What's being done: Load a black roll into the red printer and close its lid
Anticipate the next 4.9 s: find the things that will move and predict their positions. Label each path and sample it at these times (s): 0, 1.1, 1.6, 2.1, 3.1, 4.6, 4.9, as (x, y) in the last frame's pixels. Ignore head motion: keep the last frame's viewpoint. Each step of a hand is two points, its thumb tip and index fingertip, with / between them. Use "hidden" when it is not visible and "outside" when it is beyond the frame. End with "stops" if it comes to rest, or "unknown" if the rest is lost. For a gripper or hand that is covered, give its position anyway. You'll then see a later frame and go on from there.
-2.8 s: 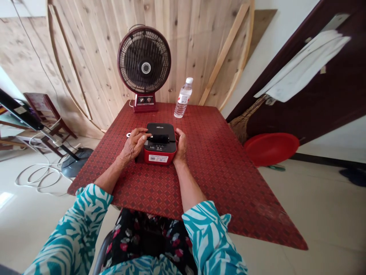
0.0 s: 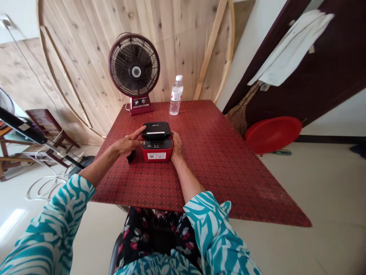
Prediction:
black roll with white core: hidden (156, 136) (156, 133) (156, 131) (138, 134) hidden hidden
black roll with white core: (128, 139) (128, 139) (128, 139) (128, 139) (128, 139) (153, 135) (152, 135)
left hand: (144, 142)/(148, 126) (145, 130)/(146, 127) (155, 136)/(159, 136) (156, 134)/(157, 129) (139, 132)/(136, 128) (155, 138)/(160, 136) (154, 137)/(159, 138)

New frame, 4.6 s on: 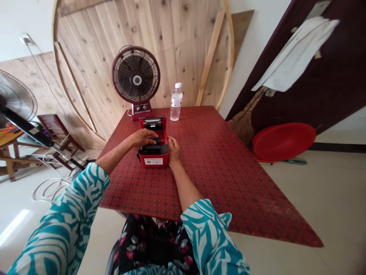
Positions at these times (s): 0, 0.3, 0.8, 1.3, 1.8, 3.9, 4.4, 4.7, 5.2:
left hand: (154, 144)/(158, 142) (153, 143)/(158, 144) (145, 146)/(151, 147) (147, 149)/(151, 147) (141, 151)/(146, 143) (141, 146)/(139, 145) stops
right hand: (169, 139)/(166, 137) (169, 139)/(166, 137) (171, 139)/(168, 136) (172, 124)/(166, 126) (172, 136)/(166, 138) unknown

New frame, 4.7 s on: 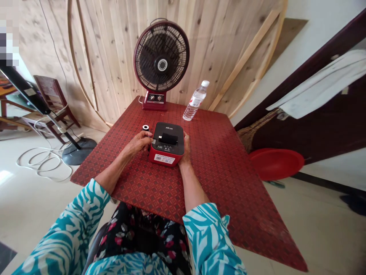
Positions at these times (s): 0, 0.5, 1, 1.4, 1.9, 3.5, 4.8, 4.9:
black roll with white core: (146, 129) (146, 129) (146, 129) (146, 129) (146, 129) (146, 129) (170, 135) (168, 137)
black roll with white core: (172, 137) (172, 137) (172, 137) (177, 140) (173, 138) (138, 136) hidden hidden
left hand: (153, 141)/(152, 137) (153, 141)/(151, 136) (159, 131)/(160, 131) (166, 139)/(167, 138) (162, 139)/(168, 140) (134, 134)/(135, 128) (166, 139)/(171, 134) (165, 139)/(170, 137)

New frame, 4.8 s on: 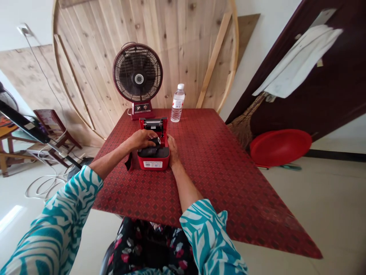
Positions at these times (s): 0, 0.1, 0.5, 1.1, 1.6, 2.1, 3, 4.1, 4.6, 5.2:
left hand: (153, 145)/(157, 140) (153, 146)/(158, 143) (157, 145)/(159, 145) (149, 150)/(153, 150) (148, 150)/(148, 151) (143, 148)/(147, 146) (137, 144)/(137, 142) (142, 148)/(139, 145) (139, 149)/(138, 145) (139, 150)/(138, 145)
right hand: (169, 137)/(165, 135) (169, 138)/(165, 134) (169, 137)/(165, 134) (172, 133)/(168, 129) (174, 128)/(166, 130) (172, 136)/(165, 138) (171, 139)/(166, 137) unknown

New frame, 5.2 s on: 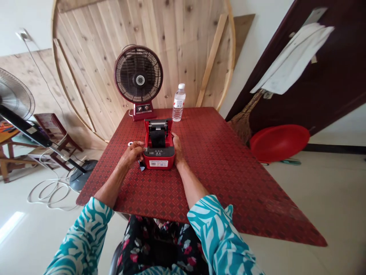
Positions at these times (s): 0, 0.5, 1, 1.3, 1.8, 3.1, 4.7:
black roll with white core: (158, 141) (158, 141) (162, 140) (161, 140) (133, 129) (136, 137) (136, 137)
black roll with white core: (131, 144) (131, 144) (131, 144) (131, 144) (131, 144) (129, 136) hidden
left hand: (145, 150)/(143, 145) (148, 141)/(148, 140) (152, 143)/(159, 144) (151, 142)/(163, 141) (137, 131)/(134, 121) (129, 134)/(129, 133) (142, 125)/(144, 122)

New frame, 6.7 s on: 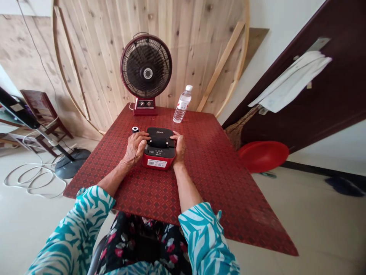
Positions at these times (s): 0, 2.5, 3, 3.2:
left hand: (144, 140)/(151, 140) (148, 143)/(147, 137) (160, 137)/(160, 137) (162, 140)/(164, 142)

